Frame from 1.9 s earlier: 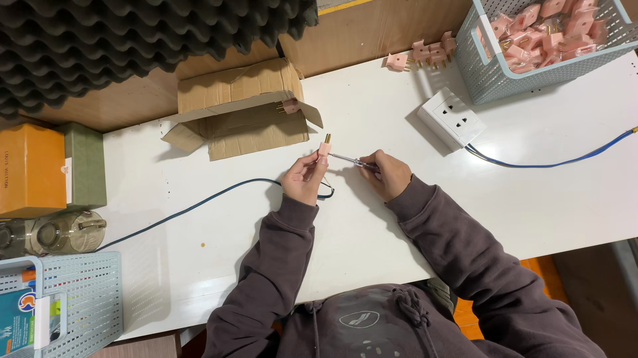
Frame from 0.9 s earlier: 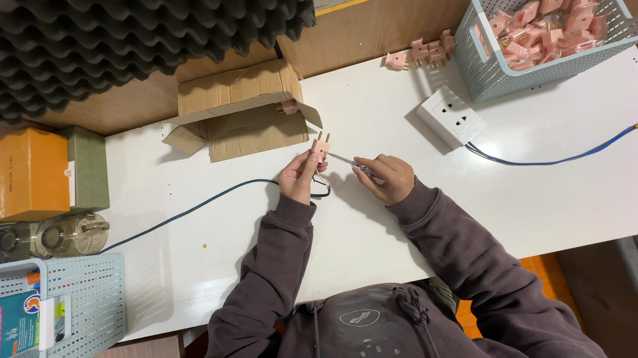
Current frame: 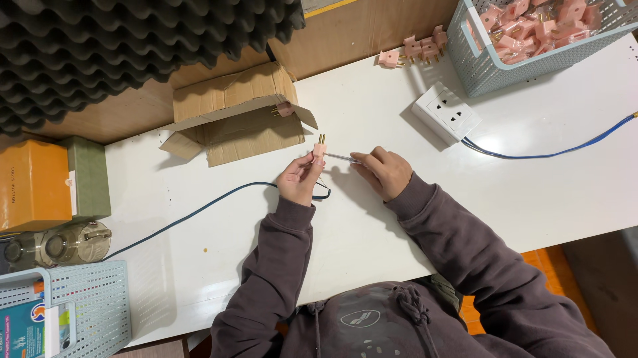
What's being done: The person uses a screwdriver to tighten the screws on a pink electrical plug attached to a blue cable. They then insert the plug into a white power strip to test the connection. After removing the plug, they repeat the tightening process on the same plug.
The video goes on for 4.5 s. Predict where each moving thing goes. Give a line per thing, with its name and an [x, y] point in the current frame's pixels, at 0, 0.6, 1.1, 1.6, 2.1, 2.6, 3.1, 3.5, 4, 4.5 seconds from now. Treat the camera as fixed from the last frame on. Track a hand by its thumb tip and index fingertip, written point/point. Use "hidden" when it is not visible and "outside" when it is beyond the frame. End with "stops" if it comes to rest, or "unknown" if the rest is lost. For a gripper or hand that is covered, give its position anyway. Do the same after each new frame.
right hand: [358, 164]/[354, 156] [357, 170]/[361, 164] [357, 164]/[361, 168] [355, 171]/[359, 167] [358, 166]/[359, 171] [355, 172]/[362, 167] [354, 173]/[356, 169] [357, 174]/[356, 168] [360, 168]/[358, 167] [357, 164]/[352, 165]

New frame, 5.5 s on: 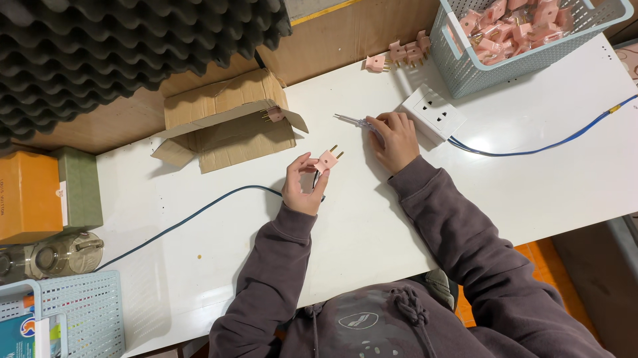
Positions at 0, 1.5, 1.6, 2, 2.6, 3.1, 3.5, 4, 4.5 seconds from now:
pink two-pin plug: [327, 160] [353, 164] [350, 168] [346, 170] [339, 174] [319, 177] stops
white power strip: [434, 112] [434, 112] [434, 112] [434, 112] [434, 112] [434, 112] [427, 113] [431, 106] [362, 166]
dark blue cable: [207, 206] [199, 201] [192, 195] [187, 207] [206, 191] [182, 218] stops
left hand: [328, 172]/[307, 155] [305, 192]/[297, 189] [300, 191]/[291, 187] [224, 181]/[222, 170] [196, 196]/[191, 200] [312, 201]/[296, 171] [319, 190]/[303, 155] [320, 188]/[308, 158] [317, 183]/[310, 164]
right hand: [373, 132]/[368, 120] [352, 176]/[357, 156] [350, 181]/[355, 160] [350, 183]/[349, 163] [341, 186]/[343, 167] [387, 142]/[393, 114] [423, 140]/[453, 99] [427, 130]/[459, 95] [374, 189]/[381, 143]

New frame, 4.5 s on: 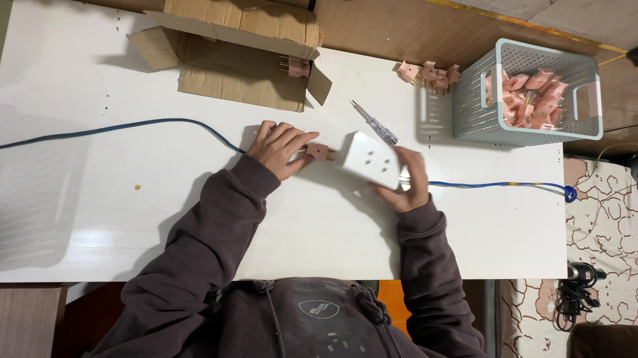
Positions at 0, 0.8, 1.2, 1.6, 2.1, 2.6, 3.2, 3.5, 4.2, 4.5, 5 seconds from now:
pink two-pin plug: [318, 151] [318, 149] [318, 152] [310, 129] [331, 170] [327, 174] [333, 174] [332, 175] [329, 175] [332, 178] [336, 177]
white power strip: [373, 161] [340, 179] [342, 179] [345, 181] [348, 182] [349, 182] [350, 182] [359, 184] [348, 191] stops
left hand: [313, 158]/[316, 136] [312, 155]/[313, 143] [312, 157]/[314, 146] [303, 139]/[306, 126] [335, 172]/[332, 167] [332, 180]/[324, 177] [341, 184]/[356, 160] [336, 188]/[344, 150] [331, 188]/[334, 159] [335, 190]/[340, 153] [250, 75]/[261, 99]
right hand: [370, 187]/[397, 147] [343, 201]/[352, 161] [342, 201]/[351, 161] [344, 202]/[353, 160] [342, 202]/[351, 161] [343, 202]/[351, 161] [343, 202]/[351, 162] [347, 204]/[356, 162] [344, 186]/[334, 171] [348, 190]/[337, 169] [411, 115]/[411, 106]

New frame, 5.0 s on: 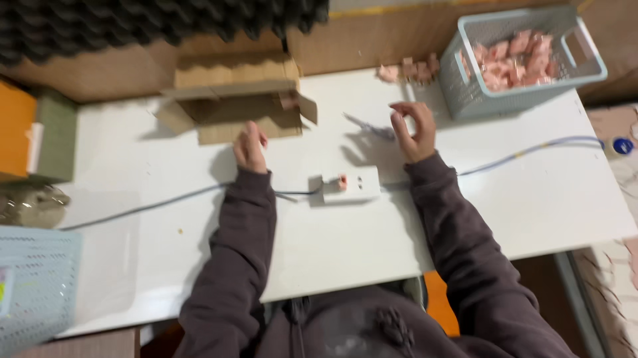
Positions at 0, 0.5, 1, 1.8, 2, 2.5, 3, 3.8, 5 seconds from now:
clear-handled tester screwdriver: [373, 127] [393, 119] [392, 120] [374, 127] stops
left hand: [250, 123]/[265, 140] [257, 128]/[267, 145] [261, 129]/[270, 144] [290, 138]/[290, 147] [291, 139]/[291, 150] [305, 149]/[296, 146] [313, 157]/[297, 131] [319, 163]/[316, 145] [320, 163]/[315, 147]
right hand: [393, 113]/[391, 105] [387, 125]/[389, 117] [383, 129]/[388, 123] [380, 134]/[381, 126] [380, 136]/[379, 126] [378, 137]/[379, 125] [354, 163]/[351, 141] [375, 130]/[390, 113] [374, 131]/[385, 111]

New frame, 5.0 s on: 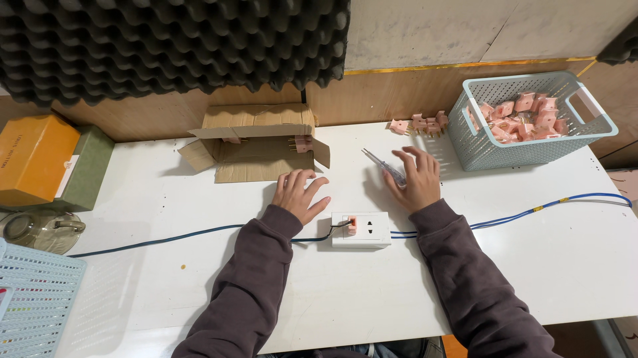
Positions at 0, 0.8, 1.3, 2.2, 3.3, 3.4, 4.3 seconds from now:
left hand: [328, 199]/[325, 183] [331, 204]/[327, 191] [332, 205]/[329, 197] [332, 204]/[334, 181] [258, 149]/[248, 147] [258, 148]/[247, 147] [257, 146]/[241, 143]
right hand: [384, 172]/[395, 153] [363, 197]/[364, 181] [362, 201]/[362, 186] [364, 195]/[363, 179] [363, 197]/[362, 186] stops

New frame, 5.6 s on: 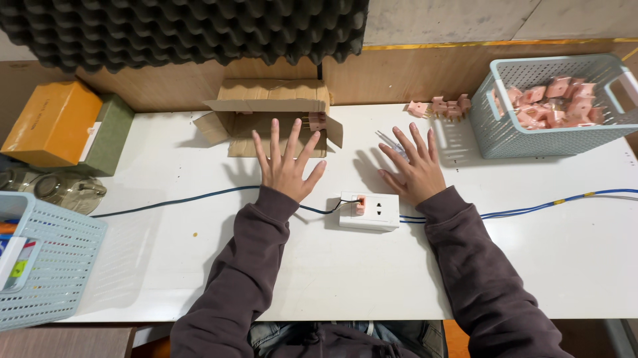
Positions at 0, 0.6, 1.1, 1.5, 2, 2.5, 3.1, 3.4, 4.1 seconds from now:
left hand: [324, 160]/[320, 133] [335, 184]/[312, 133] [332, 182]/[306, 132] [316, 166]/[302, 171] [331, 176]/[312, 136] [337, 181]/[302, 141] [333, 178]/[301, 135] [316, 165]/[309, 160] [332, 177]/[292, 132]
right hand: [378, 169]/[378, 145] [374, 178]/[392, 126] [374, 178]/[392, 128] [397, 158]/[405, 157] [384, 165]/[400, 130] [383, 161]/[399, 126] [383, 163]/[401, 126] [401, 154]/[412, 159] [385, 159]/[406, 124]

